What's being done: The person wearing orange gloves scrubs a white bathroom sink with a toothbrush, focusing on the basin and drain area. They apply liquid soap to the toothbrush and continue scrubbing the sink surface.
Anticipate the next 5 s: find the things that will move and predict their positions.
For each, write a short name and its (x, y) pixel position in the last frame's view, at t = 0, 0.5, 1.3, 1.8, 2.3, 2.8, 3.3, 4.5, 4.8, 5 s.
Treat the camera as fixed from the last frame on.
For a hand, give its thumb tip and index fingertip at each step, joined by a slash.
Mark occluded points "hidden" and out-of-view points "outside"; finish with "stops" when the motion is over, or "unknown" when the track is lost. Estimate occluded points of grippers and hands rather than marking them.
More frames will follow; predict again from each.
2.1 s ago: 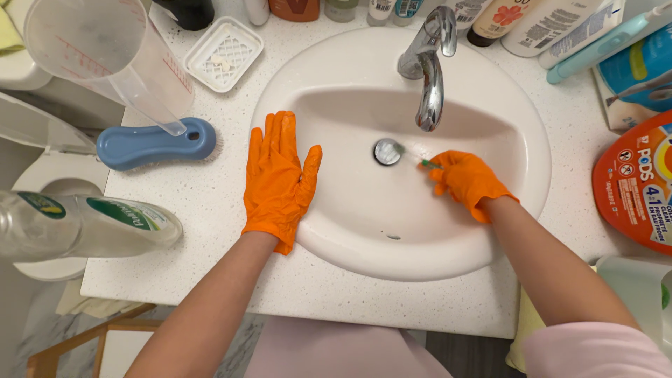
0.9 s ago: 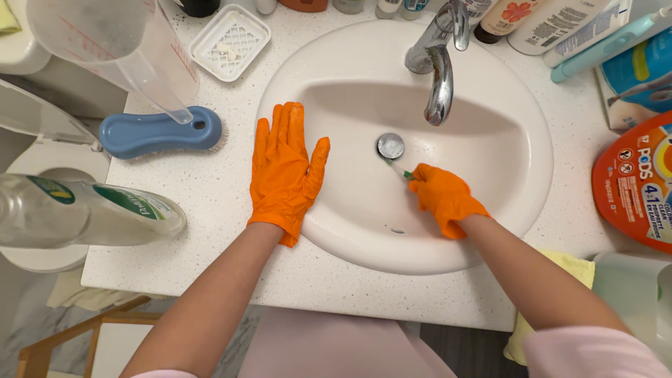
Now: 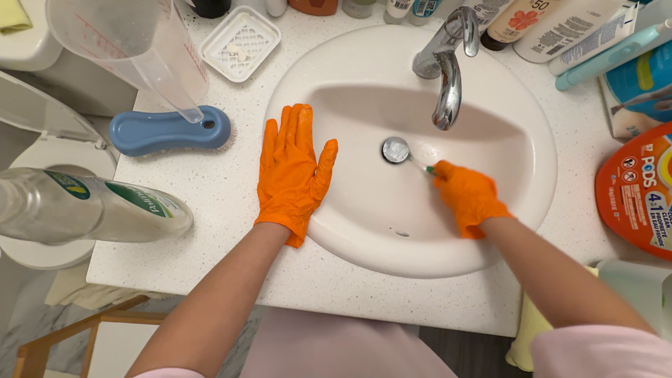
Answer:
green and white toothbrush: (426, 168) (422, 173) (415, 174) (429, 149) (429, 151) (435, 156) (379, 162) hidden hidden (376, 157)
left hand: (334, 144)/(305, 106) (333, 143)/(304, 105) (331, 143)/(301, 105) (332, 143)/(301, 107) (335, 145)/(304, 109) (334, 144)/(303, 107) (324, 142)/(295, 106) (313, 139)/(293, 103) (315, 141)/(294, 104) (318, 141)/(294, 103)
right hand: (441, 181)/(438, 172) (433, 188)/(430, 178) (442, 222)/(429, 184) (448, 161)/(442, 151) (442, 156)/(442, 148) (442, 164)/(448, 165) (376, 184)/(374, 186) (346, 116)/(340, 122) (348, 131)/(341, 137) (358, 173)/(353, 179)

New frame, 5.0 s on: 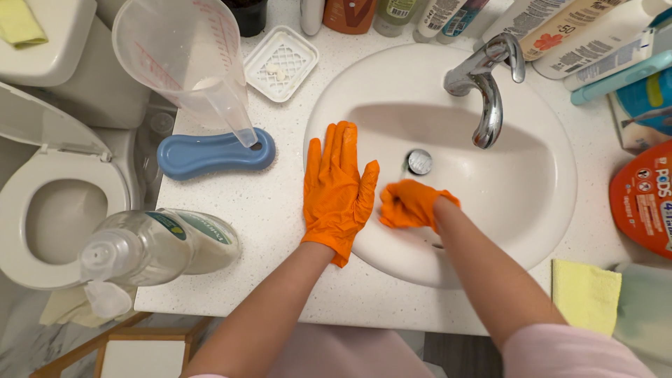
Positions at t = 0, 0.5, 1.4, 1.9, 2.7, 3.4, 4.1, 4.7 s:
green and white toothbrush: (404, 173) (410, 181) (422, 194) (426, 188) (452, 181) (463, 172) (451, 176) (441, 162)
right hand: (386, 189)/(381, 195) (365, 139)/(361, 150) (427, 222)/(427, 225) (435, 208)/(438, 210) (461, 192)/(465, 194) (466, 186)/(472, 186) (467, 182)/(471, 177) (457, 168)/(459, 160)

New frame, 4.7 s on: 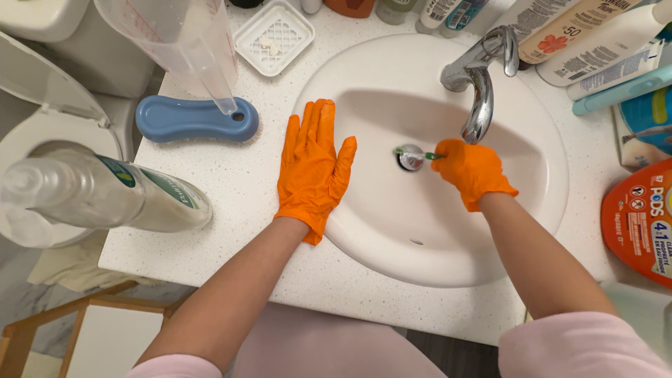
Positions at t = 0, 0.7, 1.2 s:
green and white toothbrush: (427, 155) (447, 160) (444, 156)
right hand: (442, 163)/(445, 155) (453, 169)/(457, 164) (451, 167)/(453, 161)

